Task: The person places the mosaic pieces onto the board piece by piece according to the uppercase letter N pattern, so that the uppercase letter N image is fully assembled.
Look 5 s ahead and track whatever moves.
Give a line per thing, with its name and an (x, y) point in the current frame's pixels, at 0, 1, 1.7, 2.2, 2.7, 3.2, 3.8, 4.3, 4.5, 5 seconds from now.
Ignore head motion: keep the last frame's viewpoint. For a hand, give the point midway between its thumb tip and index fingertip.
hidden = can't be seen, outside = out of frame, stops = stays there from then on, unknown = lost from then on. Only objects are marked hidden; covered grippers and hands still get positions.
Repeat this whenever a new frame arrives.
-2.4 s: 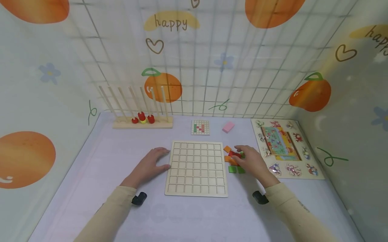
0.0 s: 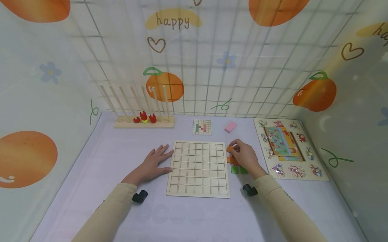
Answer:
orange square tile: (230, 149) (230, 149) (226, 152) (220, 154) (212, 156) (208, 157) stops
right hand: (229, 148) (229, 147) (224, 150) (219, 152) (211, 155) (207, 156) (205, 158) stops

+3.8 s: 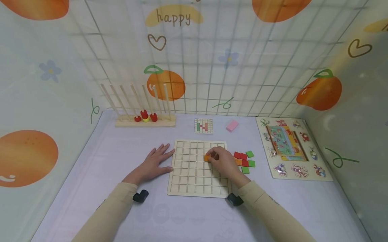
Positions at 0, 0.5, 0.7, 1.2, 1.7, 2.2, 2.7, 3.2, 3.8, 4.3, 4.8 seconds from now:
right hand: (206, 157) (206, 158) (205, 157) (205, 157) (209, 157) (218, 156) (228, 157) (229, 158) stops

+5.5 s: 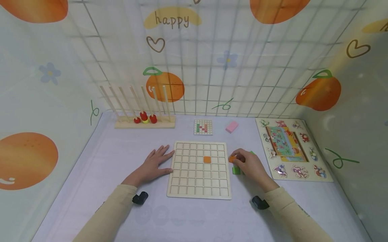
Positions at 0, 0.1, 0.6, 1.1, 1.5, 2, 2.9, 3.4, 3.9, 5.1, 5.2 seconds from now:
orange square tile: (232, 159) (233, 158) (231, 158) (227, 161) (221, 163) (213, 163) (207, 166) stops
right hand: (231, 158) (232, 157) (230, 157) (226, 159) (220, 161) (212, 163) (206, 166) (206, 167) (206, 166) (218, 164) (219, 164)

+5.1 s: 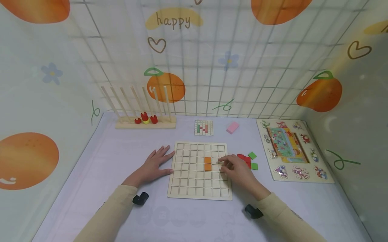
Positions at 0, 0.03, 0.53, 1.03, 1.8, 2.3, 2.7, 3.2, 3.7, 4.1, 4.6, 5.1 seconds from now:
orange square tile: hidden hidden hidden (240, 165) (240, 165) (240, 165) (239, 165) (239, 164) (239, 163) (238, 162) (232, 165) (223, 172)
right hand: (218, 165) (219, 165) (235, 165) (237, 165) (237, 166) (237, 166) (237, 165) (237, 164) (237, 162) (236, 162) (230, 165) (220, 172)

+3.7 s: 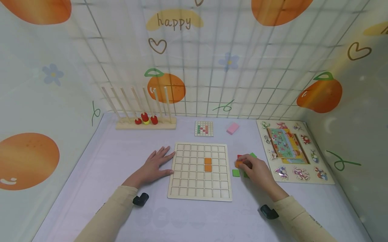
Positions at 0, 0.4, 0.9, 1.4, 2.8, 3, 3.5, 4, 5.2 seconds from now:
orange square tile: (239, 164) (238, 163) (233, 166) (223, 173) (208, 176) stops
right hand: (237, 163) (236, 162) (230, 166) (220, 173) (206, 176) (206, 176) (207, 176) (211, 175) (236, 162)

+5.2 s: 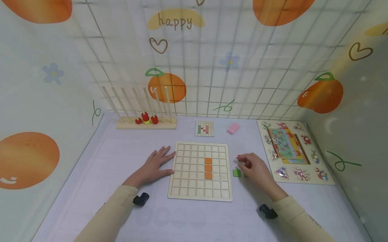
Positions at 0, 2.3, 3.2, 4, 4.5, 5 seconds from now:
red square tile: (241, 159) (240, 161) (240, 161) (237, 162) (230, 168) (221, 176)
right hand: (236, 162) (237, 161) (237, 160) (236, 162) (228, 167) (219, 176)

